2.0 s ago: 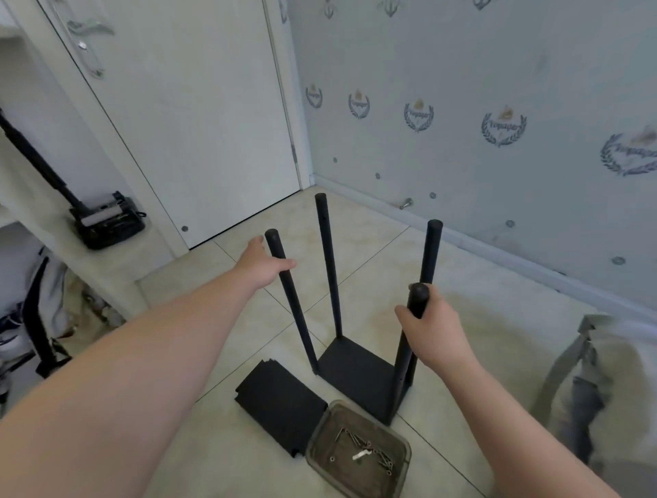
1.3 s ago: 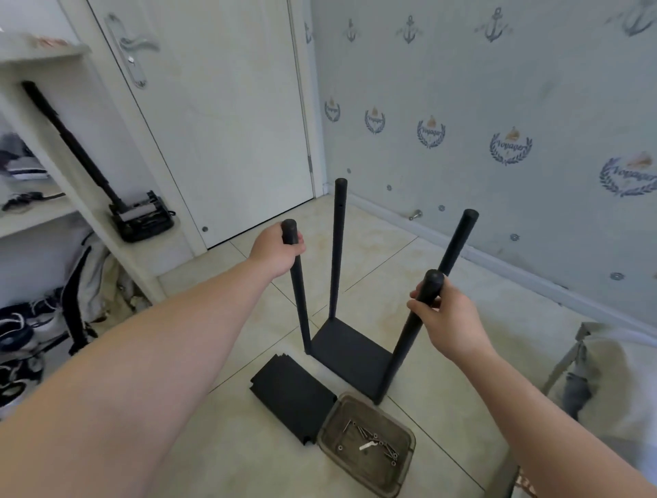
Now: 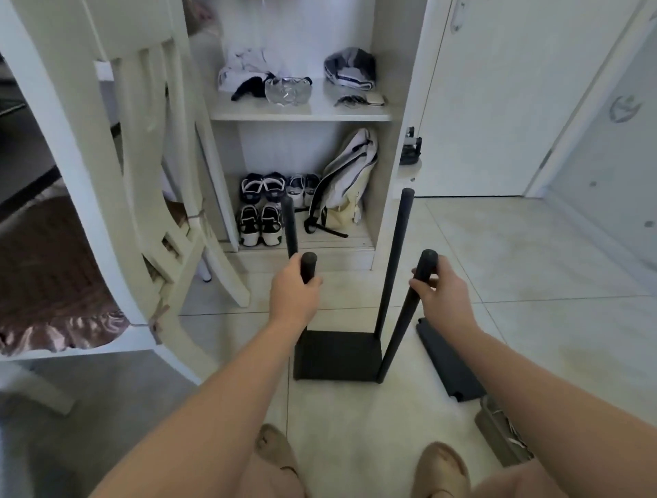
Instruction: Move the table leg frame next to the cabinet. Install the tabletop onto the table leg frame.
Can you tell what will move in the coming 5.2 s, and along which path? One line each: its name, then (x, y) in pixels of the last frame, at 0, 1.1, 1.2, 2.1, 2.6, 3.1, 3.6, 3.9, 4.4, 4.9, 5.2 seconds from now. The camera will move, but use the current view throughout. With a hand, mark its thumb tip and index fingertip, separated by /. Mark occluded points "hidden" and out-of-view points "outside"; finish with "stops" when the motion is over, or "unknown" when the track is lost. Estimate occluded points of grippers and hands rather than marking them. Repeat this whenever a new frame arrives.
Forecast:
black notched tabletop panel: (450, 361) (450, 361) (450, 361) (450, 361) (450, 361) (450, 354) (512, 307) (591, 259) (492, 142) (398, 165) (409, 159)
left hand: (319, 274)/(315, 268) (315, 282)/(310, 278) (315, 283)/(308, 278) (444, 374)/(431, 370) (455, 372)/(434, 368) (451, 365)/(441, 362) (487, 322)/(487, 308) (547, 285)/(556, 263) (391, 172)/(422, 129) (309, 206)/(318, 210) (372, 246)/(372, 243)
right hand: (415, 280)/(421, 268) (417, 285)/(417, 277) (417, 287)/(416, 279) (489, 354)/(494, 342) (479, 348)/(482, 338) (471, 345)/(476, 341) (548, 302)/(542, 315) outside/(639, 270) (588, 126)/(569, 150) (421, 185)/(418, 190) (418, 192)/(416, 195)

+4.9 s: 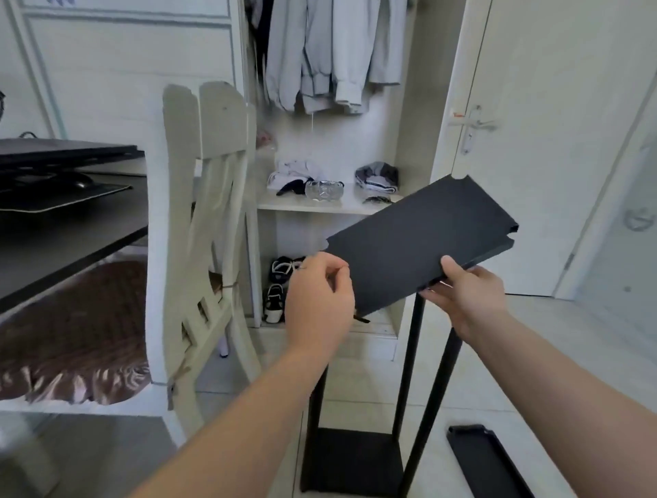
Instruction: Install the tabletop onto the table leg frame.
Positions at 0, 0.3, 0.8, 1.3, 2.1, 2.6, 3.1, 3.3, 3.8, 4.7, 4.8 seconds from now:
black notched tabletop panel: (419, 244) (430, 242) (412, 259) (411, 279) (390, 291) (386, 291) (381, 292) (380, 291) (369, 281) (370, 292) (371, 292)
left hand: (341, 271)/(349, 273) (396, 316)/(396, 314) (385, 279)/(383, 286) (387, 291)/(384, 301) (369, 301)/(364, 312) (364, 305)/(361, 315) (360, 305)/(356, 316) (361, 303)/(358, 315) (357, 290)/(356, 303) (361, 292)/(361, 308) (364, 293)/(364, 307)
right hand: (441, 261)/(439, 267) (438, 270)/(437, 273) (432, 284)/(426, 281) (437, 292)/(431, 298) (416, 301)/(410, 309) (412, 304)/(406, 311) (407, 307)/(399, 316) (407, 305)/(399, 315) (407, 297)/(396, 302) (406, 307)/(398, 311) (408, 306)/(399, 311)

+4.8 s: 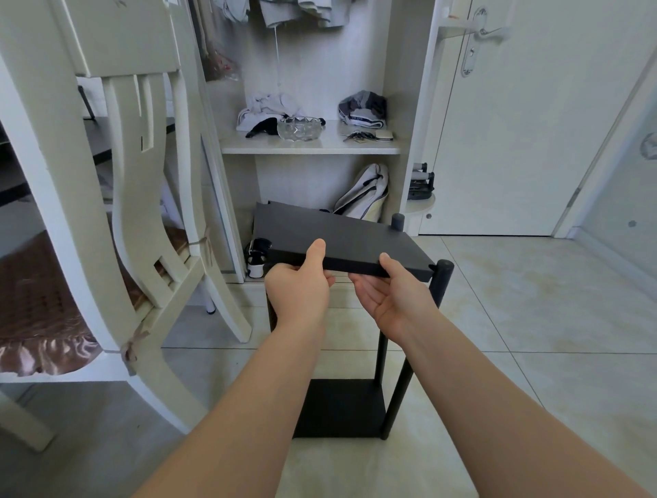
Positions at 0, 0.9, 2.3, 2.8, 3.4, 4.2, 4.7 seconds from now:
black four-legged table frame: (341, 400) (341, 400) (341, 400) (341, 400) (341, 400) (313, 391) (314, 395)
black notched tabletop panel: (340, 241) (362, 250) (337, 260) (335, 271) (341, 271) (345, 267) (347, 268)
left hand: (319, 243)/(321, 260) (346, 261)/(345, 273) (312, 273)/(306, 284) (308, 285)/(304, 291) (289, 311)/(286, 318) (246, 267)/(264, 267) (249, 272)/(266, 270)
right hand: (375, 256)/(366, 262) (399, 263)/(395, 270) (365, 273)/(364, 279) (355, 289)/(350, 293) (364, 290)/(358, 295) (370, 291)/(364, 291) (375, 292)/(369, 292)

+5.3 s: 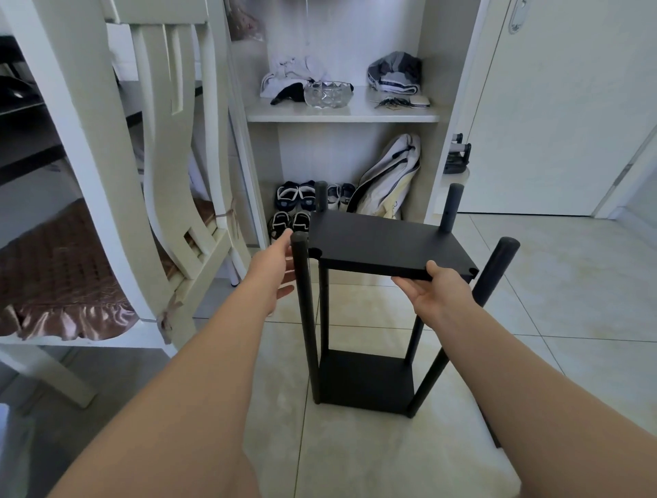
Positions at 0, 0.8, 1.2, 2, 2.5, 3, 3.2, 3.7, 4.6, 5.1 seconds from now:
black four-legged table frame: (365, 375) (374, 375) (379, 382) (383, 383) (382, 365) (379, 360) (379, 362) (384, 368) (398, 376) (398, 376)
black notched tabletop panel: (388, 244) (407, 245) (407, 242) (411, 255) (413, 251) (412, 253) (412, 250) (415, 251) (415, 257) (404, 265)
left hand: (290, 233)/(303, 252) (287, 230)/(315, 258) (323, 232)/(324, 258) (332, 231)/(332, 261) (352, 191)/(346, 178) (337, 196)/(343, 188) (339, 198)/(345, 188) (332, 196)/(331, 181) (392, 270)/(391, 273) (378, 278)/(377, 277)
right hand: (420, 267)/(415, 266) (436, 271)/(435, 269) (439, 266)/(435, 263) (442, 281)/(439, 276) (448, 273)/(443, 271) (445, 271)/(443, 265) (442, 270)/(439, 264) (443, 270)/(439, 263) (449, 278)/(442, 270) (491, 296)/(482, 312)

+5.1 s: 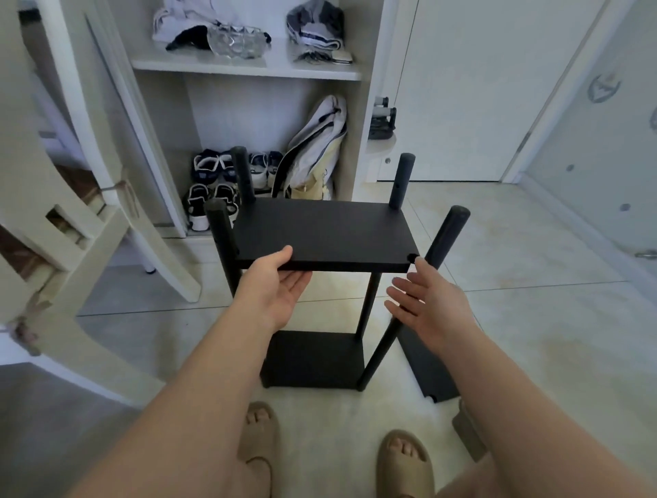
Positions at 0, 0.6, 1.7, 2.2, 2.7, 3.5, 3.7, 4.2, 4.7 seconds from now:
black four-legged table frame: (315, 353) (323, 352) (318, 355) (318, 355) (318, 355) (318, 355) (318, 355) (318, 355) (302, 347)
black notched tabletop panel: (323, 234) (324, 232) (325, 233) (324, 249) (322, 272) (325, 291) stops
left hand: (295, 251)/(296, 249) (296, 248)/(295, 246) (298, 250)/(298, 249) (298, 269)/(299, 270) (296, 292)/(288, 300) (301, 311)/(298, 316) (301, 314)/(295, 319) (302, 316)/(295, 327) (275, 299)/(256, 283)
right hand: (411, 260)/(403, 276) (427, 255)/(427, 254) (387, 266)/(373, 274) (366, 275)/(363, 279) (363, 298)/(357, 304) (365, 313)/(363, 319) (362, 315)/(362, 320) (360, 318)/(360, 325) (360, 318)/(358, 324)

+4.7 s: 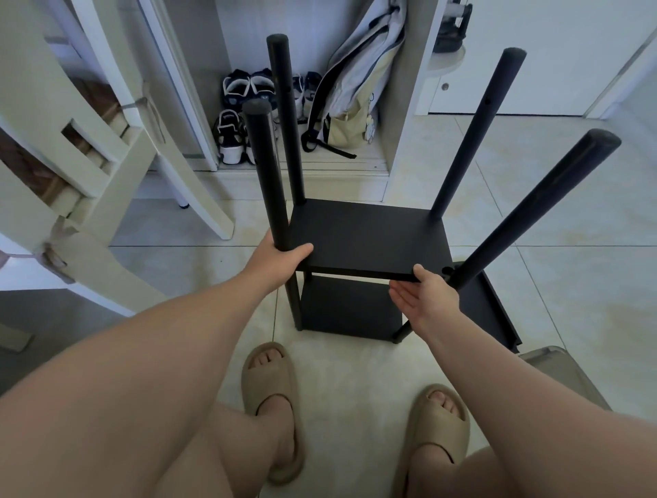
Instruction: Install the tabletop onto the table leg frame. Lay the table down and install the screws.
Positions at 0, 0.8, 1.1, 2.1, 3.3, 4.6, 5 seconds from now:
black four-legged table frame: (349, 300) (348, 270) (365, 241) (364, 240) (336, 254) (337, 255) (383, 257)
black notched tabletop panel: (368, 238) (370, 209) (384, 213) (372, 251) (350, 262) (353, 263) (398, 264)
left hand: (314, 241)/(292, 222) (316, 202)/(306, 172) (348, 196)/(330, 158) (398, 243)/(356, 213) (361, 253)/(344, 253) (349, 288)/(336, 285) (397, 285)/(385, 282)
right hand: (410, 269)/(406, 275) (423, 236)/(420, 232) (498, 237)/(491, 208) (456, 262)/(450, 251) (437, 275)/(433, 275) (435, 280)/(425, 268) (484, 285)/(473, 271)

